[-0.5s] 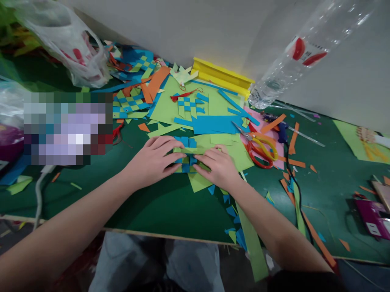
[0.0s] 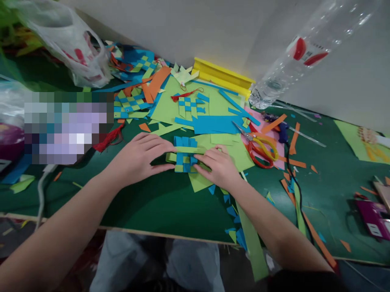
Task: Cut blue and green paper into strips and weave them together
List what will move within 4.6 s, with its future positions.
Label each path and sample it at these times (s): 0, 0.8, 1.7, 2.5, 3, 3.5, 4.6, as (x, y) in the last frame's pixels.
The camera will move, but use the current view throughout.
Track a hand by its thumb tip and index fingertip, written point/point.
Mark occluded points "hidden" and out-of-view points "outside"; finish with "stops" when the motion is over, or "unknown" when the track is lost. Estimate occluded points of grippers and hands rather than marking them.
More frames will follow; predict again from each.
left hand: (174, 164)/(175, 152) (173, 159)/(172, 158) (173, 158)/(172, 159) (170, 162)/(168, 154) (175, 162)/(175, 162) stops
right hand: (195, 164)/(195, 157) (195, 165)/(194, 158) (196, 164)/(195, 157) (195, 165)/(194, 158) (193, 168)/(195, 159) (209, 156)/(205, 161) (199, 166)/(193, 163)

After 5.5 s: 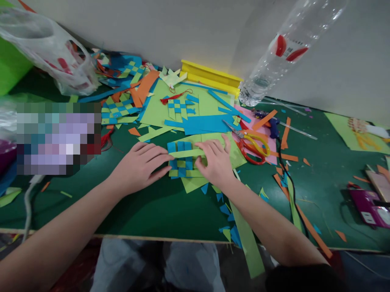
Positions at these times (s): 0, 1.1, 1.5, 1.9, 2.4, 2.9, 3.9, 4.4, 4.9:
left hand: (169, 167)/(174, 161) (168, 164)/(174, 161) (175, 170)/(175, 155) (174, 169)/(174, 155) (173, 168)/(173, 155) (171, 165)/(171, 155) (168, 138)/(170, 136) (173, 150)/(173, 144) (172, 150)/(174, 145)
right hand: (200, 154)/(194, 147) (186, 157)/(181, 145) (184, 157)/(182, 154) (183, 163)/(183, 160) (189, 160)/(188, 154) (187, 161)/(183, 153) (190, 180)/(187, 156) (196, 160)/(192, 153) (196, 161)/(190, 158)

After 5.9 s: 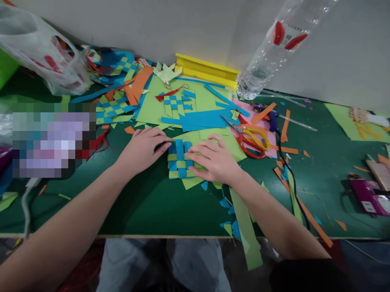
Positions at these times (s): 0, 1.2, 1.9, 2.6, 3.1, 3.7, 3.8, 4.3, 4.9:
blue and green paper weave: (180, 160) (180, 163) (179, 162) (178, 161) (179, 160) (179, 160) (182, 158) (185, 153) (180, 156)
left hand: (170, 144)/(171, 142) (174, 150)/(173, 145) (169, 142)/(171, 142) (172, 141)/(173, 138) (177, 148)/(174, 138) (174, 148)/(176, 139) (173, 146)/(178, 135) (172, 146)/(176, 136) (187, 156)/(182, 153)
right hand: (190, 167)/(186, 156) (184, 176)/(182, 163) (178, 182)/(182, 165) (177, 182)/(181, 164) (177, 182)/(181, 164) (184, 167)/(184, 156) (196, 152)/(193, 143) (193, 153)/(197, 134) (190, 160)/(193, 142)

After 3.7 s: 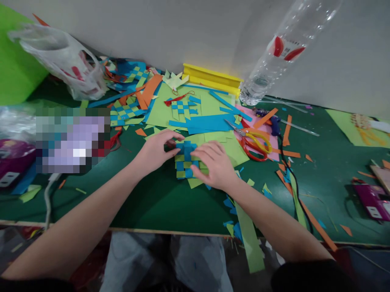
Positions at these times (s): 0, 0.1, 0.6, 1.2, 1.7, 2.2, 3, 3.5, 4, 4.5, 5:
blue and green paper weave: (186, 160) (188, 158) (192, 154) (187, 156) (183, 151) (182, 152) (179, 150) (176, 147) (181, 152) (193, 139) (194, 141)
left hand: (181, 149)/(183, 140) (180, 147)/(185, 137) (181, 146)/(185, 137) (193, 157)/(188, 153) (188, 148)/(180, 147) (184, 145)/(180, 142) (181, 141)/(181, 139) (178, 139)/(177, 135) (186, 146)/(180, 145) (183, 142)/(183, 138) (181, 144)/(181, 147)
right hand: (191, 166)/(191, 156) (202, 153)/(199, 144) (199, 153)/(203, 136) (197, 160)/(200, 143) (198, 154)/(194, 153) (196, 156)/(194, 152) (195, 157)/(195, 152) (198, 153)/(198, 158) (195, 158)/(196, 145) (207, 145)/(205, 143) (198, 151)/(203, 138)

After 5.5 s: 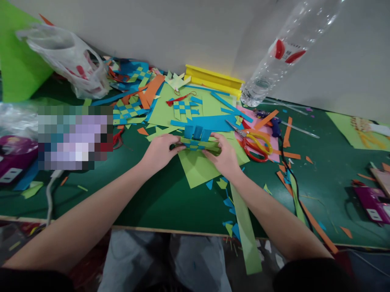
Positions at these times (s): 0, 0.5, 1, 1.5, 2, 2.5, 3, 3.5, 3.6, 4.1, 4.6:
blue and green paper weave: (197, 140) (190, 137) (185, 139) (183, 137) (182, 136) (183, 137) (189, 140) (193, 142) (193, 140) (194, 142) (196, 143)
left hand: (185, 146)/(181, 151) (190, 148)/(184, 146) (189, 147)/(186, 142) (188, 142)/(185, 137) (188, 143)/(184, 141) (188, 144)/(185, 141) (187, 145)/(183, 145) (188, 151)/(183, 148) (186, 150)/(181, 143) (189, 146)/(180, 149) (188, 148)/(178, 153)
right hand: (202, 150)/(206, 135) (203, 147)/(215, 155) (201, 150)/(207, 157) (199, 152)/(203, 160) (201, 151)/(199, 152) (200, 152)/(200, 152) (204, 150)/(202, 144) stops

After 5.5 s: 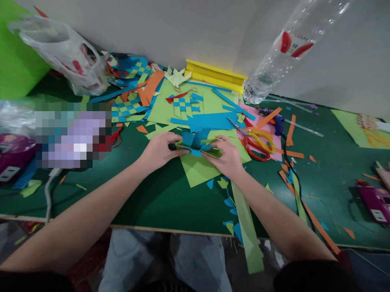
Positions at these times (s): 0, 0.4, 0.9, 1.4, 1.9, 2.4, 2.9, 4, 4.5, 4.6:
blue and green paper weave: (196, 144) (193, 140) (187, 146) (182, 142) (182, 142) (183, 147) (182, 147) (179, 145) (186, 134) (188, 133)
left hand: (189, 150)/(186, 145) (188, 148)/(185, 140) (189, 144)/(186, 138) (183, 136)/(180, 132) (185, 139)/(181, 136) (186, 142)/(184, 138) (186, 142)/(185, 139) (180, 136)/(178, 133) (186, 138)/(186, 133) (185, 138)/(184, 137)
right hand: (201, 153)/(205, 152) (203, 149)/(206, 146) (198, 157)/(206, 160) (198, 156)/(199, 151) (199, 155)/(198, 150) (197, 158)/(197, 157) (195, 166)/(195, 153) (202, 153)/(198, 155) (210, 144)/(205, 146) (211, 143)/(206, 144)

